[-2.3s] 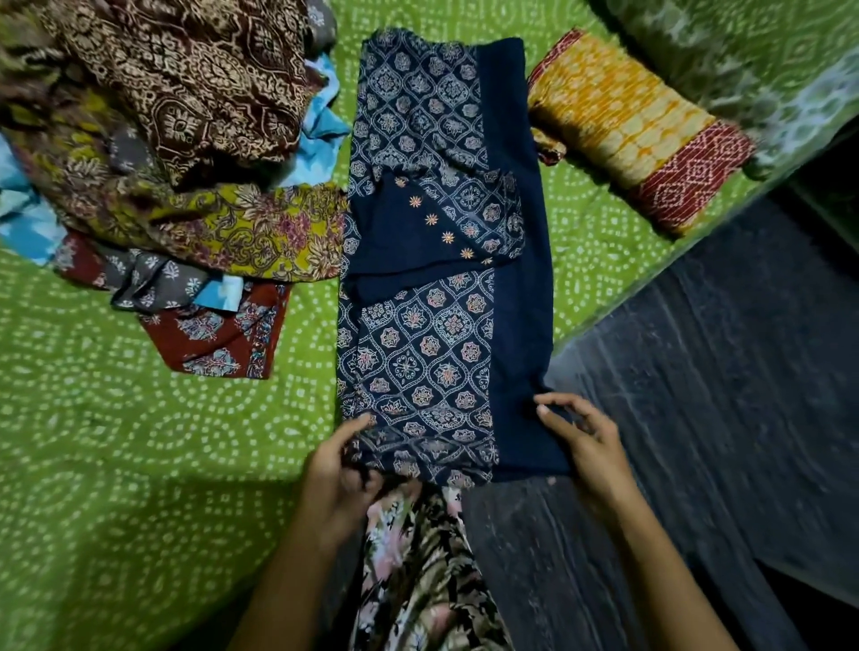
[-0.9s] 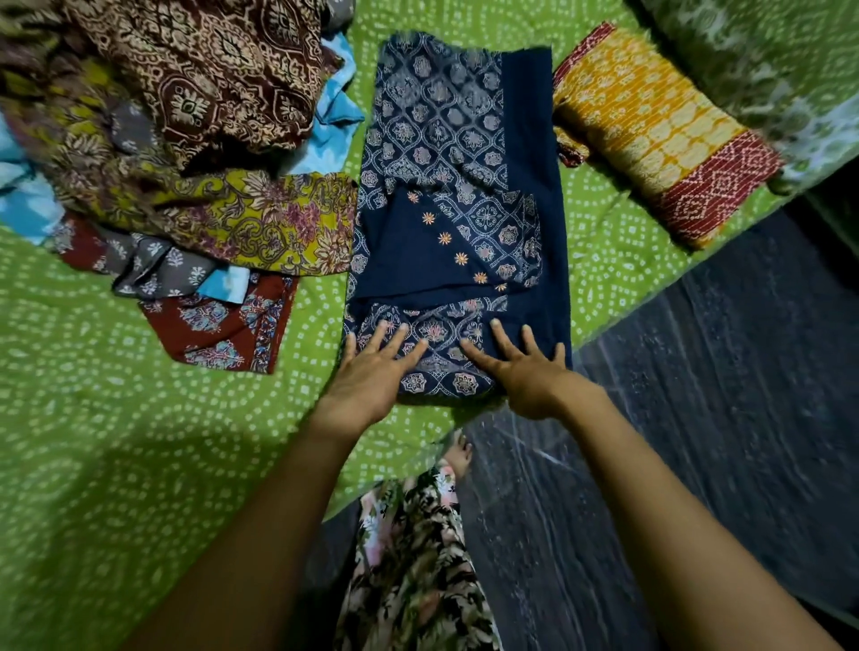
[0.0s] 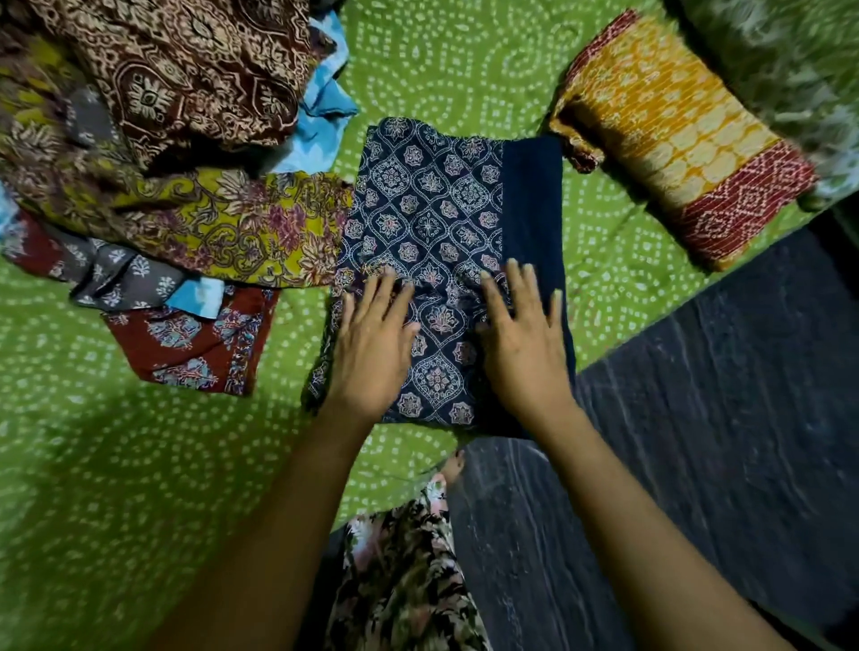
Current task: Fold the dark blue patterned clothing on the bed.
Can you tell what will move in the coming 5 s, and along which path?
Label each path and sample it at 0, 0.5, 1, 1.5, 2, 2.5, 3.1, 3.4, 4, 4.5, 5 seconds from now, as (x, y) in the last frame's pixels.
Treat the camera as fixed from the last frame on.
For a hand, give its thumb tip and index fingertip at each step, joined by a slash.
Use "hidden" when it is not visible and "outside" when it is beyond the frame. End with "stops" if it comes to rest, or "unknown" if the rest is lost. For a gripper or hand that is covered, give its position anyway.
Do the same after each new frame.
dark blue patterned garment: (450, 275) (445, 280) (443, 276) (447, 298) (451, 283) (458, 298) (453, 293) (450, 288) (461, 326) (551, 441) outside
left hand: (412, 318)/(405, 271) (424, 366)/(404, 311) (397, 413)/(409, 330) (429, 340)/(422, 316) (462, 322)/(433, 256) (396, 232)/(399, 210) (438, 238)/(414, 194) (418, 282)/(377, 263) (451, 300)/(395, 313) outside/(494, 535) outside
right hand: (494, 331)/(490, 276) (454, 397)/(466, 338) (513, 410)/(466, 340) (545, 352)/(506, 325) (473, 329)/(486, 257) (514, 246)/(505, 231) (459, 225)/(460, 190) (439, 217)/(462, 192) (479, 265)/(510, 287) outside unknown

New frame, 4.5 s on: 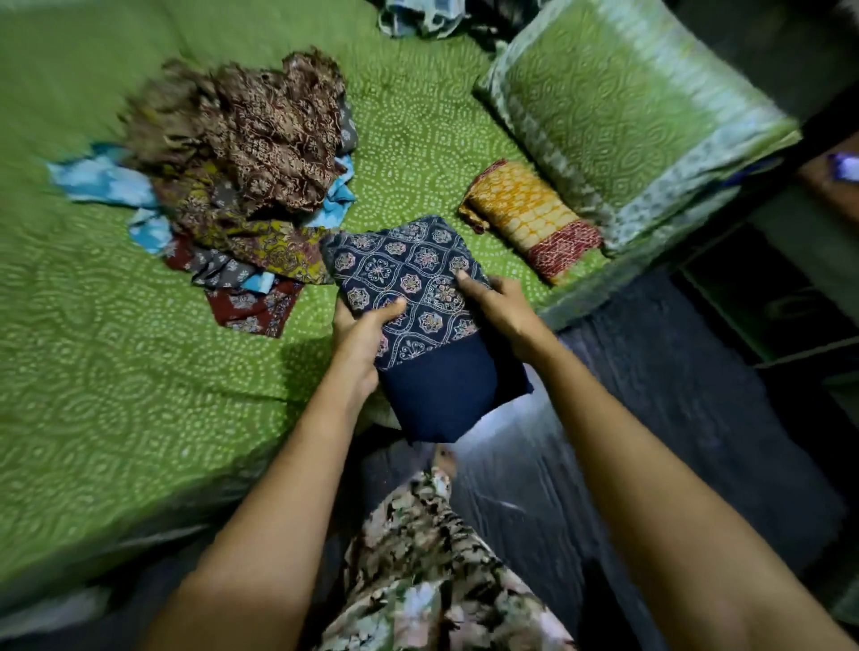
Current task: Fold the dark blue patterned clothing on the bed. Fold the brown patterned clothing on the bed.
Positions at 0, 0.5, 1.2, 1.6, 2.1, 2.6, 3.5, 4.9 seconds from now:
dark blue patterned garment: (427, 326) (584, 259) (557, 213) (535, 206) stops
brown patterned garment: (275, 134) (275, 134) (275, 134) (275, 134) (275, 134) (275, 134) (275, 134) (261, 100)
left hand: (408, 304)/(373, 283) (616, 213)/(578, 192) (570, 152)/(531, 155) (545, 150)/(505, 167) (510, 102)/(502, 125) (378, 99)/(377, 125) (140, 121)/(174, 142) (242, 140)/(221, 130)
right hand: (455, 272)/(466, 289) (664, 208)/(656, 208) (603, 130)/(603, 147) (586, 143)/(585, 150) (559, 67)/(539, 109) (437, 37)/(415, 90) (278, 87)/(277, 130) (230, 109)/(235, 117)

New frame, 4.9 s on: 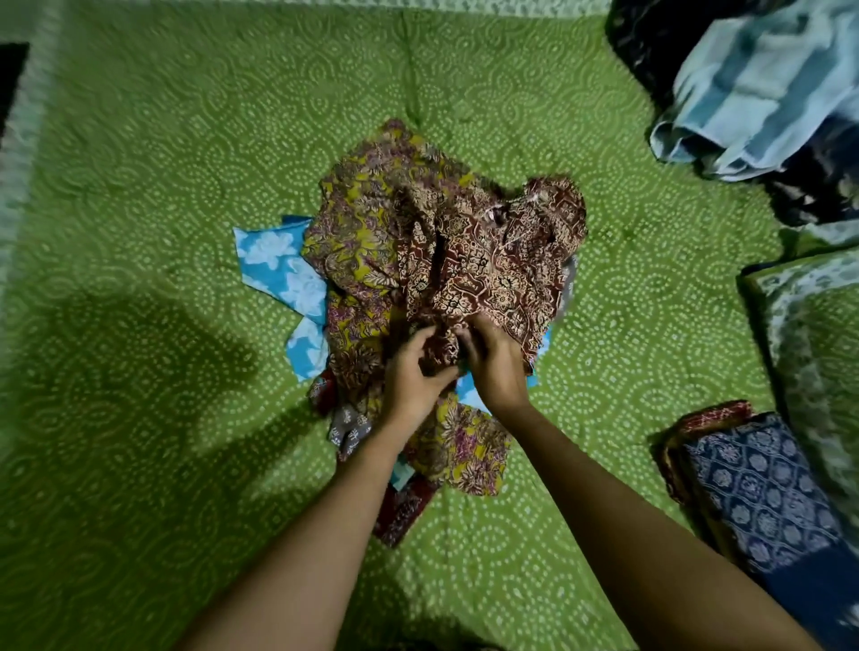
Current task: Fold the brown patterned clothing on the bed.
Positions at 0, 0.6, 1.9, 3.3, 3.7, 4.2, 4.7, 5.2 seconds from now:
brown patterned garment: (490, 268) (482, 286) (459, 339) (418, 390) (450, 353) (305, 245) (412, 332) (410, 320)
left hand: (458, 371)/(435, 330) (353, 159)/(370, 169) unknown
right hand: (461, 330)/(462, 335) (534, 250)/(546, 223) unknown

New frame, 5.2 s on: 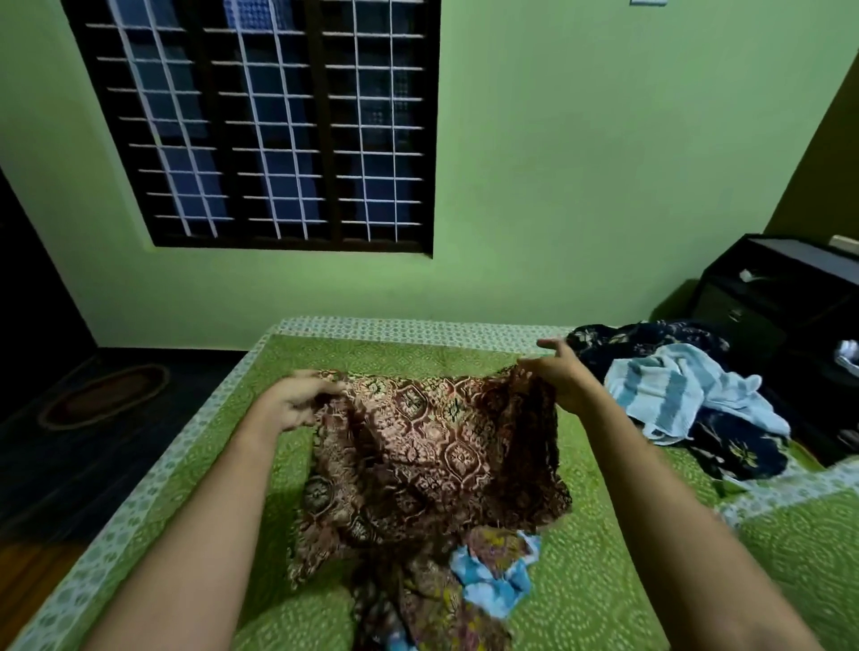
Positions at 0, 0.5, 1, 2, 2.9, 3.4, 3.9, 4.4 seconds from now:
brown patterned garment: (429, 456) (431, 445) (414, 465) (400, 412) (455, 460) (462, 453) (474, 433) (491, 466)
left hand: (340, 394)/(337, 385) (294, 356)/(293, 363) (301, 304)/(328, 317) (384, 332)/(392, 308) (372, 362)/(378, 364) (470, 406)/(454, 379) (426, 371)/(420, 354) (452, 400)/(443, 386)
right hand: (519, 368)/(532, 351) (522, 367)/(537, 358) (533, 432)/(530, 436) (446, 409)/(452, 382) (491, 366)/(487, 358) (497, 361)/(490, 354) (552, 374)/(542, 354) (582, 420)/(584, 414)

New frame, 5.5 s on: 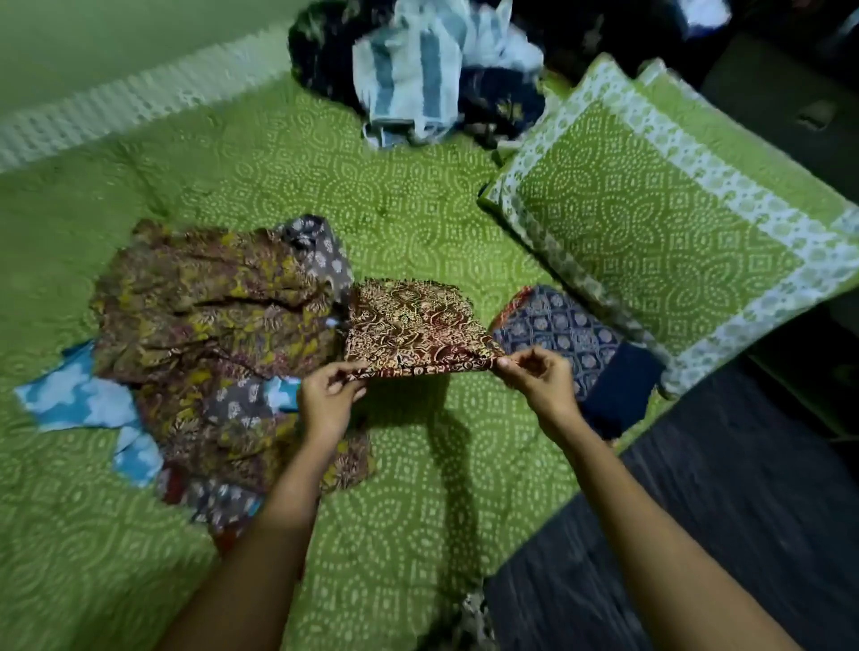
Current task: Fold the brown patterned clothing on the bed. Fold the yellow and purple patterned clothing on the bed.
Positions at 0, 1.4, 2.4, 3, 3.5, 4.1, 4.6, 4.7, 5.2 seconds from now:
brown patterned garment: (416, 333) (441, 471) (438, 473) (439, 476) (496, 476) (587, 369) (569, 330) stops
left hand: (359, 386)/(361, 364) (394, 454)/(387, 441) (416, 472)/(398, 452) (417, 474)/(404, 495) (502, 509)/(427, 493) (632, 358)/(539, 359) (559, 356)/(548, 368) (533, 353)/(527, 365) (308, 387)/(323, 379)
right hand: (501, 364)/(508, 366) (487, 439)/(496, 443) (433, 438)/(438, 413) (439, 448)/(453, 448) (523, 449)/(521, 442) (624, 341)/(601, 317) (588, 312)/(578, 315) (581, 301)/(563, 320) (399, 296)/(381, 326)

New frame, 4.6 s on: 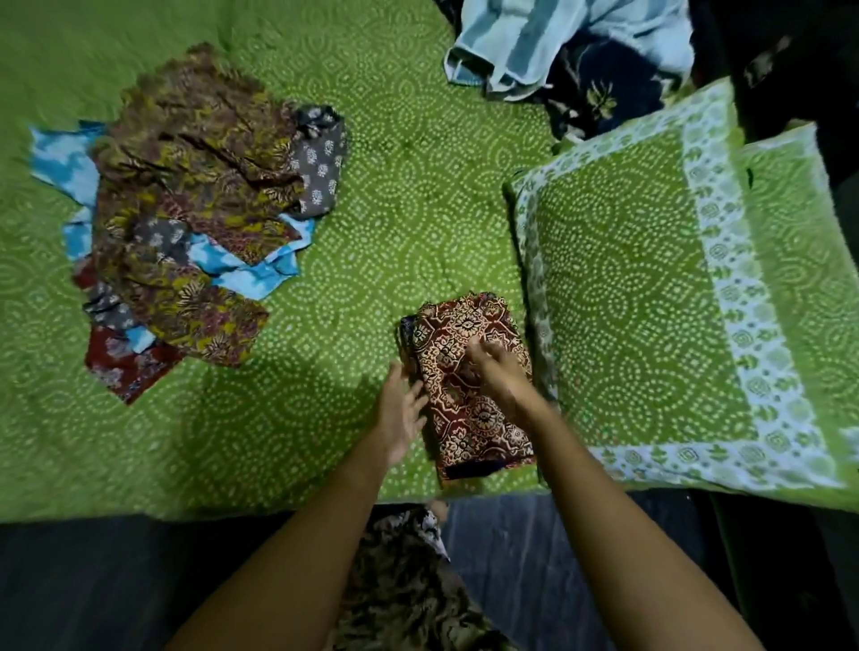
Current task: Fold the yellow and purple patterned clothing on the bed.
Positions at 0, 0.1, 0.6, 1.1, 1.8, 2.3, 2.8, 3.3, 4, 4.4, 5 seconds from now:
yellow and purple patterned garment: (195, 188) (195, 188) (195, 188) (195, 188) (196, 159) (201, 163) (119, 150) (0, 130) outside outside outside
left hand: (400, 357)/(408, 368) (371, 338)/(386, 351) (103, 226)/(161, 238) outside/(36, 136) (106, 115)/(148, 139) (127, 119)/(166, 139) (51, 53)/(67, 43) outside outside unknown
right hand: (466, 337)/(478, 340) (463, 321)/(457, 334) (253, 200)/(245, 225) (126, 130)/(142, 164) (211, 151)/(228, 155) (244, 164)/(247, 157) (87, 54)/(90, 54) outside unknown

